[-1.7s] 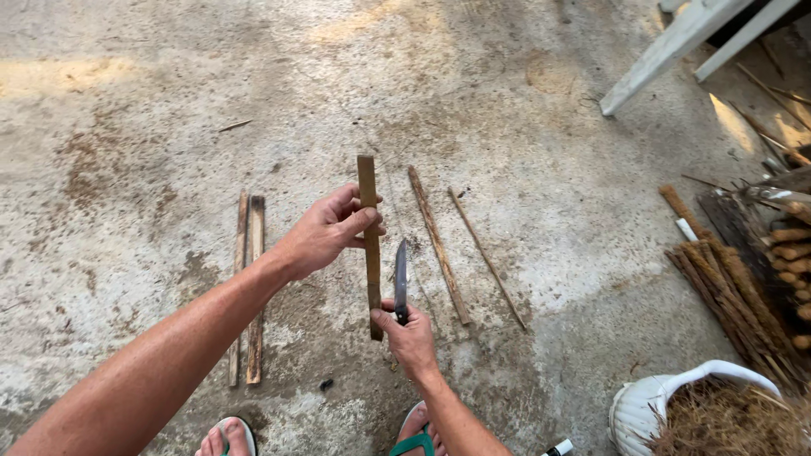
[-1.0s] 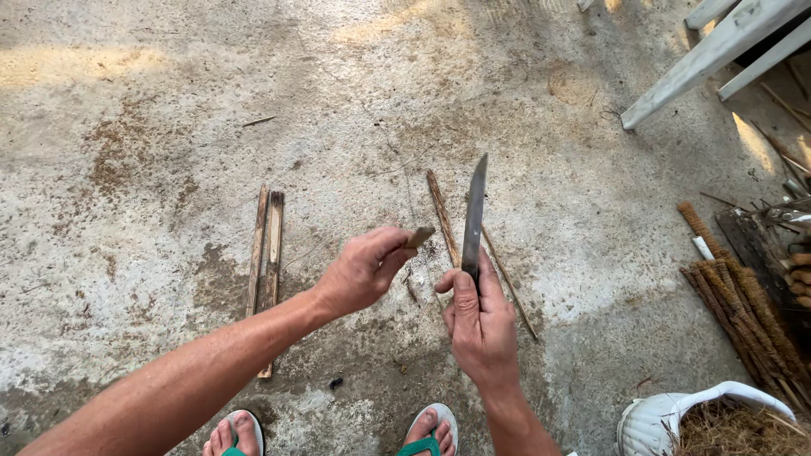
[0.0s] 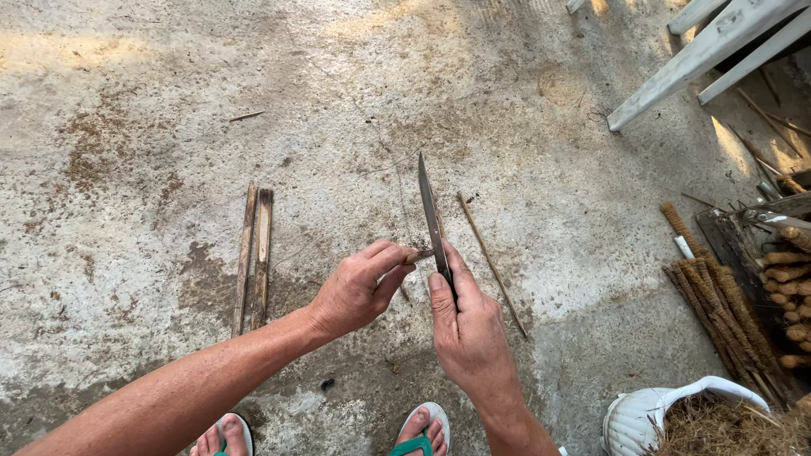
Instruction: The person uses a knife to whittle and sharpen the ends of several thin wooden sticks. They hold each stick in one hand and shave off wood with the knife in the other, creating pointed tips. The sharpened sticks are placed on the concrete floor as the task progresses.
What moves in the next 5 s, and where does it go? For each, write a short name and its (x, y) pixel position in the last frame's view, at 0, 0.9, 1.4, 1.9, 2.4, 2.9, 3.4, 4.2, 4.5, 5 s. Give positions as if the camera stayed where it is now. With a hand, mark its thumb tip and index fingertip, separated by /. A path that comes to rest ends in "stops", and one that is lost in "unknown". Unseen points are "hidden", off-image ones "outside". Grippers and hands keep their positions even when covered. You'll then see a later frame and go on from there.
black-handled knife: (435, 231) (446, 232) (437, 232) (435, 233) (438, 254) (434, 253) (430, 248) (409, 280) (399, 269) (377, 261)
flat brown bamboo strip: (413, 257) (416, 261) (417, 264) (416, 265) (400, 274) (402, 269) (403, 261) (402, 285) (402, 276) (379, 256)
left hand: (409, 271)/(415, 257) (408, 274)/(416, 257) (410, 276)/(418, 261) (410, 279)/(417, 264) (439, 140)/(449, 59) (502, 142)/(552, 70) (496, 130)/(529, 45) (461, 137)/(484, 70) (435, 196)/(454, 149) (383, 198)/(392, 169)
right hand: (435, 276)/(443, 241) (445, 284)/(435, 281) (439, 283)/(438, 291) (436, 283)/(437, 293) (439, 280)/(443, 300) (440, 284)/(449, 291) (436, 289)/(445, 299) (413, 305)/(422, 307) (402, 300)/(410, 306) (373, 279)/(380, 283)

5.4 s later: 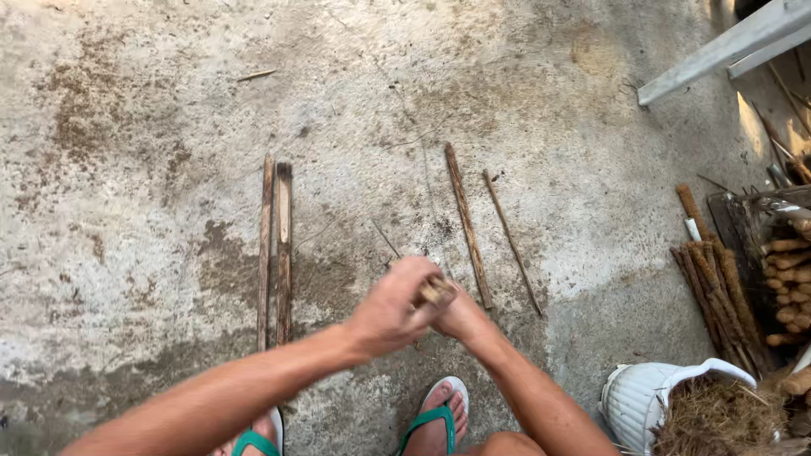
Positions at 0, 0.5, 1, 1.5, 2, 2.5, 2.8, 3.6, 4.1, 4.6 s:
black-handled knife: (395, 252) (421, 295) (429, 265) (451, 269) (395, 282) (389, 274) (391, 258) (399, 255) (387, 251) (413, 285)
flat brown bamboo strip: (428, 290) (432, 317) (469, 299) (465, 324) (385, 285) (417, 301) (430, 284) (439, 272) (422, 269) (437, 317)
left hand: (448, 302)/(440, 287) (510, 355)/(473, 357) (463, 327)/(492, 270) (433, 217)/(458, 173) (395, 215)/(402, 182) (360, 227)/(377, 217) (363, 218)/(380, 209) (366, 208)/(381, 197) (416, 283)/(416, 255) (436, 337)/(446, 302)
right hand: (413, 300)/(412, 295) (431, 331)/(431, 333) (426, 301)/(430, 308) (436, 298)/(439, 302) (388, 293)/(401, 291) (400, 289)/(404, 302) (406, 286)/(409, 290) (409, 284)/(411, 289) (403, 285)/(405, 282) (428, 310)/(424, 300)

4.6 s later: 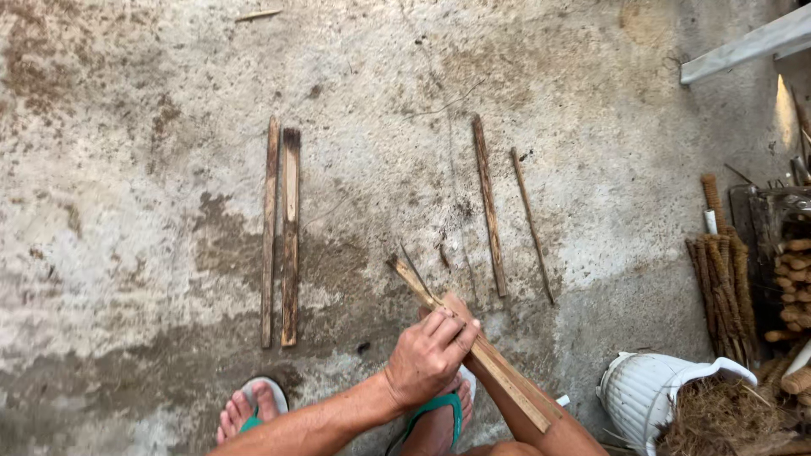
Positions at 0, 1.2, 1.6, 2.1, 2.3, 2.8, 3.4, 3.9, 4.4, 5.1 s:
black-handled knife: (421, 280) (402, 266) (397, 278) (397, 272) (392, 263) (431, 292) (504, 343) outside stops
flat brown bamboo strip: (466, 342) (460, 333) (457, 336) (454, 328) (426, 309) (384, 246) (351, 228) (349, 220) stops
thin pale bamboo sliver: hidden hidden hidden (455, 291) (458, 265) (494, 272) (516, 285) stops
left hand: (460, 358)/(474, 322) (456, 347)/(470, 320) (456, 345)/(469, 323) (453, 335)/(462, 308) (432, 324)/(443, 295) (406, 268)/(410, 252) (381, 213)/(327, 177) (537, 285)/(507, 232) (539, 312)/(518, 263) (552, 317)/(529, 275)
right hand: (436, 307)/(433, 297) (401, 283)/(388, 280) (388, 281)/(380, 279) (381, 281)/(377, 281) (382, 282)/(381, 282) (393, 292)/(411, 299) (468, 328)/(487, 305) (543, 427)/(569, 390) outside outside

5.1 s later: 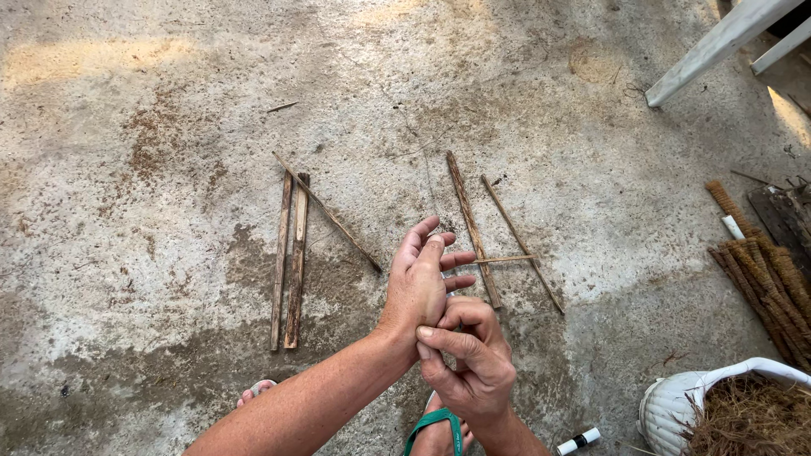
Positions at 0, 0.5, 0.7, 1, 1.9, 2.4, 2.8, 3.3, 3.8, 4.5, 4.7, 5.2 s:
black-handled knife: (441, 288) (441, 288) (441, 288) (441, 288) (441, 288) (441, 288) (441, 288) (441, 288) (441, 285) (455, 288) (475, 258) (496, 184)
flat brown bamboo strip: (329, 213) (329, 213) (329, 213) (329, 213) (329, 213) (329, 213) (329, 213) (329, 213) (329, 213) (341, 190) (397, 197) (437, 225)
left hand: (436, 236)/(435, 219) (418, 223)/(427, 207) (418, 226)/(425, 211) (423, 233)/(430, 217) (427, 237)/(434, 222) (427, 239)/(434, 223) (427, 240)/(432, 224) (416, 256)/(416, 244) (315, 221)/(308, 225) (343, 195)/(348, 192) (393, 216)/(400, 208) (430, 238)/(433, 216)
right hand: (418, 346)/(424, 334) (427, 327)/(443, 294) (431, 318)/(435, 308) (430, 312)/(434, 301) (430, 336)/(434, 306) (432, 337)/(436, 313) (429, 332)/(433, 317) (413, 319)/(421, 307) (452, 312)/(462, 309) (463, 324)/(461, 319) (456, 286)/(455, 282) (455, 228)/(451, 216)

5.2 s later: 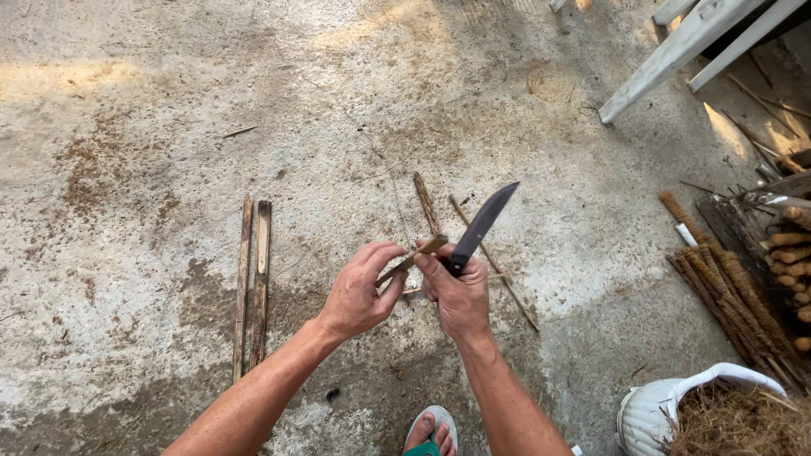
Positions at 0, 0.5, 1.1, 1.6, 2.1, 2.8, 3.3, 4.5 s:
black-handled knife: (471, 238) (451, 229) (417, 234) (414, 229) (410, 230) (409, 237) (411, 234) (422, 243)
flat brown bamboo strip: (408, 262) (401, 248) (394, 254) (394, 255) (392, 255) (393, 256) (392, 256) (383, 254)
right hand: (426, 262)/(421, 248) (448, 285)/(447, 244) (432, 296)/(438, 253) (428, 292)/(434, 249) (426, 293)/(432, 251) (423, 289)/(428, 266) (425, 289)/(428, 268) (428, 268)/(442, 275)

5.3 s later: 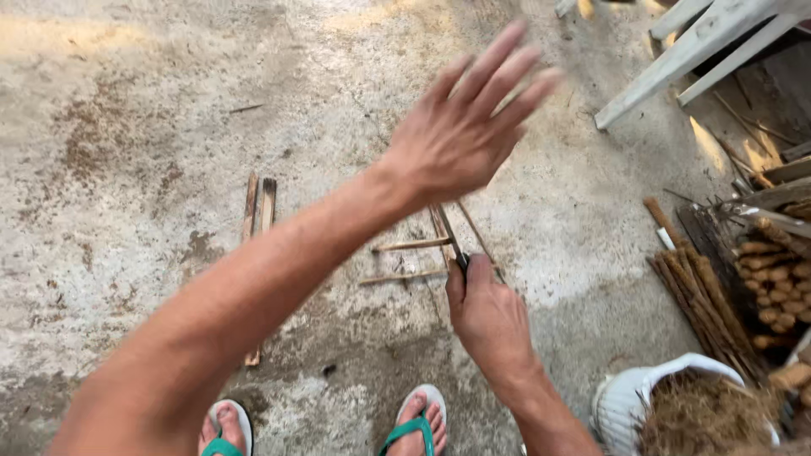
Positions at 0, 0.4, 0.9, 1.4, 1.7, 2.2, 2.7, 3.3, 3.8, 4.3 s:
black-handled knife: (454, 241) (440, 243) (430, 243) (416, 238) (419, 244) (400, 243) (333, 189) (425, 225) (416, 207) (410, 208)
flat brown bamboo strip: (412, 244) (413, 250) (419, 240) (417, 243) (426, 248) (400, 248) (342, 217) (412, 234) (406, 218) (416, 192)
left hand: (520, 116)/(566, 56) (497, 126)/(534, 62) (472, 152)/(507, 116) (434, 149)/(463, 123) (402, 190)/(400, 177) (404, 266)/(400, 271) (327, 207)/(324, 207) (408, 240)/(389, 237) (403, 227)/(388, 226) (418, 210)/(403, 225)
right hand: (449, 269)/(467, 278) (443, 275)/(462, 281) (433, 277)/(450, 277) (425, 269)/(440, 270) (424, 267)/(433, 277) (397, 296)/(393, 271) (429, 338)/(422, 332) (455, 271)/(454, 251) (427, 275)/(434, 252) (415, 283)/(423, 262)

